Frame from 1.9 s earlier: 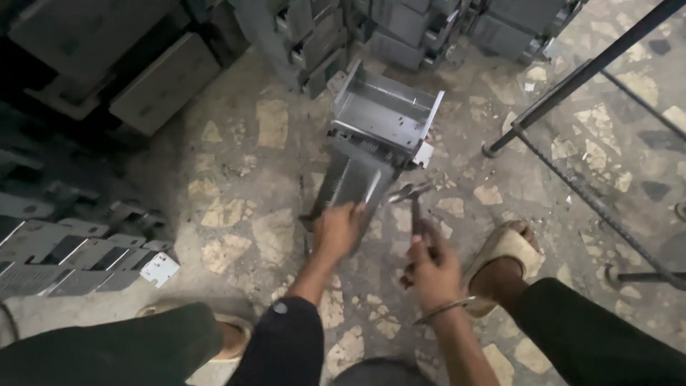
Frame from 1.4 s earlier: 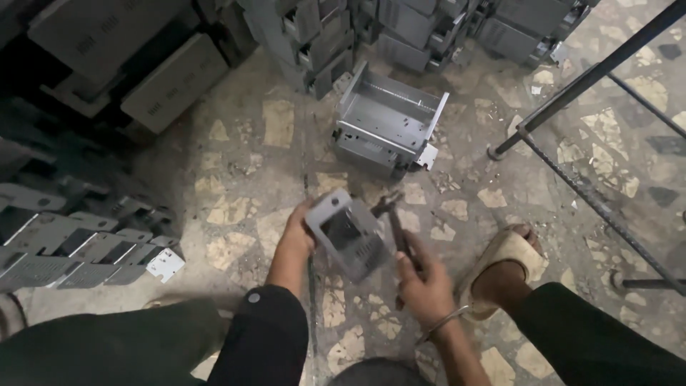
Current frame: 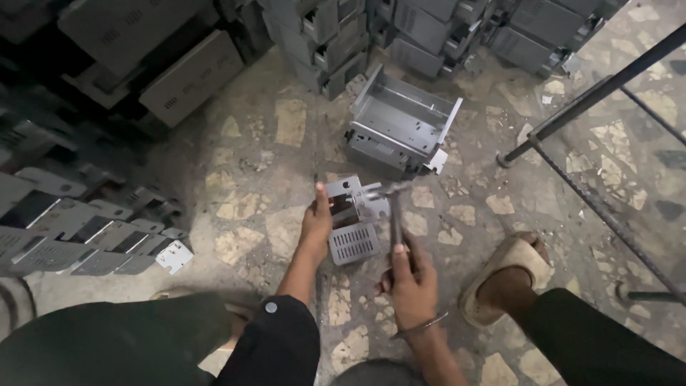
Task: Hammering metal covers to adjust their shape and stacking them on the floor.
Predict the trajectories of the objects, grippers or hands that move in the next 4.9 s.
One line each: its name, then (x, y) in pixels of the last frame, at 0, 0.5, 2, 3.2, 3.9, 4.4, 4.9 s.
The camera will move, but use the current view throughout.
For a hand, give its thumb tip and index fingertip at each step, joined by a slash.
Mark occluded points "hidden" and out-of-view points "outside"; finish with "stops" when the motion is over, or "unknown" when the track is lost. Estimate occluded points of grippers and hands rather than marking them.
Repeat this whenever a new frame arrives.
hammer: (396, 214) (378, 230) (412, 170) (439, 211) (417, 209) (424, 201) (409, 234)
gray vented metal cover: (352, 220) (349, 222) (352, 222) (340, 202) stops
left hand: (318, 187)/(336, 199) (307, 188)/(339, 195) (337, 196)/(328, 207) (313, 194)/(313, 209) stops
right hand: (397, 247)/(393, 231) (395, 254)/(388, 241) (416, 185)/(426, 183) (427, 228)/(439, 236) (422, 225)/(436, 224) (421, 225)/(432, 227) (392, 257)/(403, 261)

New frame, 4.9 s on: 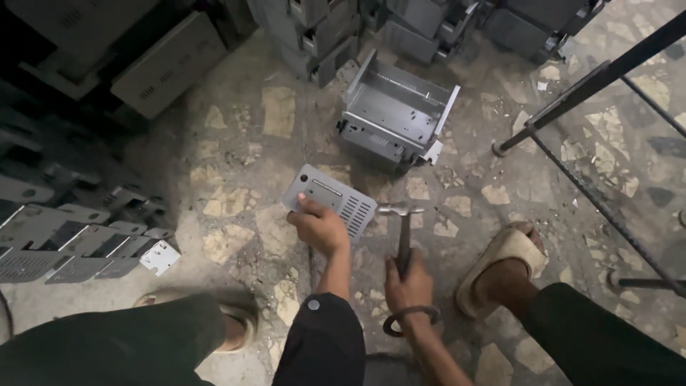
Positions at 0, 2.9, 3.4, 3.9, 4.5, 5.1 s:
hammer: (405, 233) hidden hidden hidden hidden (417, 273)
gray vented metal cover: (399, 103) (399, 103) (391, 111) (410, 142) (349, 224) (362, 219)
left hand: (304, 196)/(305, 209) (202, 82)/(170, 27) (459, 146)/(430, 132) (387, 114)/(390, 126) (322, 220)/(308, 203) (378, 245)/(339, 199)

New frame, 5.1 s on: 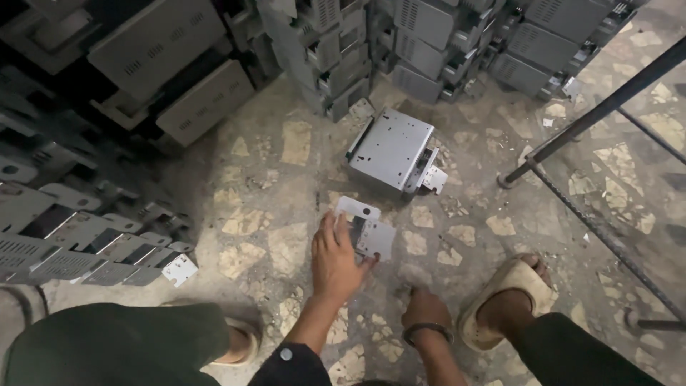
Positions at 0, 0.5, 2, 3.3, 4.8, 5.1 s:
hammer: (416, 291) (415, 297) (411, 173) (414, 199) (417, 247) (424, 262)
gray vented metal cover: (361, 233) (346, 237) (352, 246) (352, 245) (340, 236) (342, 234)
left hand: (374, 257)/(340, 213) (354, 222)/(321, 200) (346, 228)/(339, 240) (345, 227)/(337, 241) (323, 230)/(327, 242) (324, 229)/(328, 243)
right hand: (414, 310)/(414, 300) (408, 305)/(413, 298) (401, 205)/(415, 207) (401, 227)/(413, 227) (401, 271)/(413, 283) (411, 284)/(423, 293)

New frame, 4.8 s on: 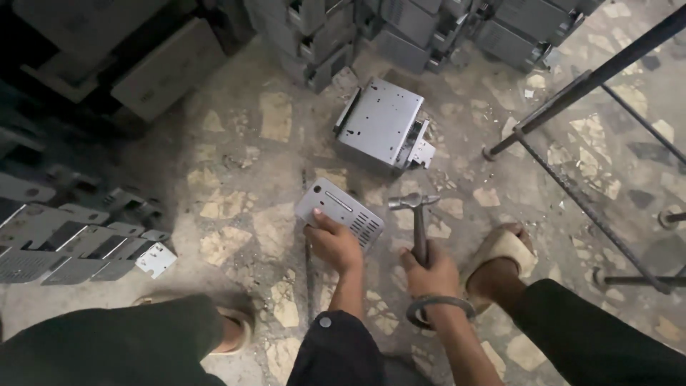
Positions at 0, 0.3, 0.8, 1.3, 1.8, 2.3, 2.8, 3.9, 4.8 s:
hammer: (419, 223) (424, 237) (422, 227) (441, 222) (408, 248) (417, 230) (402, 227) (408, 230) (397, 236)
gray vented metal cover: (340, 216) (340, 214) (340, 212) (339, 213) (337, 215) (336, 215) (337, 214) (335, 216) (335, 236)
left hand: (318, 210)/(321, 223) (319, 209)/(323, 224) (318, 208)/(322, 221) (317, 209)/(318, 223) (318, 210)/(318, 220) (317, 210)/(319, 221) (316, 211)/(318, 224) (358, 249)/(351, 235) (287, 213)/(319, 207)
right hand: (404, 248)/(415, 259) (412, 260)/(423, 268) (413, 255)/(422, 260) (420, 244)/(426, 251) (400, 265)/(406, 275) (409, 254)/(418, 256) (402, 258)/(413, 256) (400, 255)/(413, 257) (391, 264)/(403, 273)

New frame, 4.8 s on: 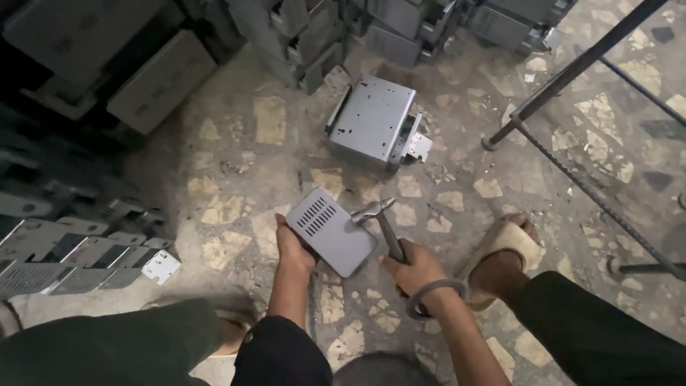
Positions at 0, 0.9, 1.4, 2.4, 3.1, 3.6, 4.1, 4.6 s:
hammer: (387, 228) (427, 222) (452, 222) (412, 246) (415, 215) (416, 215) (417, 141) (396, 176)
gray vented metal cover: (331, 232) (334, 226) (334, 223) (333, 227) (330, 221) (332, 219) (341, 221) (344, 220)
left hand: (282, 211)/(314, 204) (316, 203)/(308, 221) (321, 202)/(303, 221) (315, 202)/(304, 221) (313, 201)/(299, 220) (315, 198)/(299, 212) (346, 196)/(326, 202) (348, 196)/(325, 203)
right hand: (382, 257)/(395, 266) (415, 241)/(423, 251) (427, 241)/(428, 247) (393, 259)/(405, 268) (418, 235)/(426, 236) (415, 241)/(426, 241) (401, 174)/(412, 174) (399, 191)/(407, 189)

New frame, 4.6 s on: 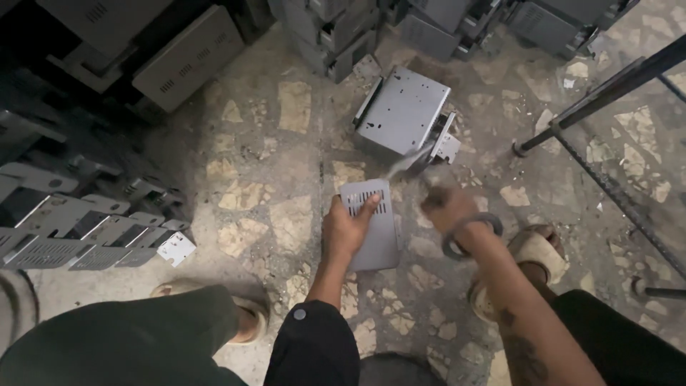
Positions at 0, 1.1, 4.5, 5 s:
hammer: (426, 182) (443, 135) hidden hidden
left hand: (376, 200)/(348, 204) (378, 200)/(351, 205) (289, 80)/(280, 50) (384, 135)/(376, 148)
right hand: (427, 199)/(435, 197) (432, 170)/(440, 167) unknown

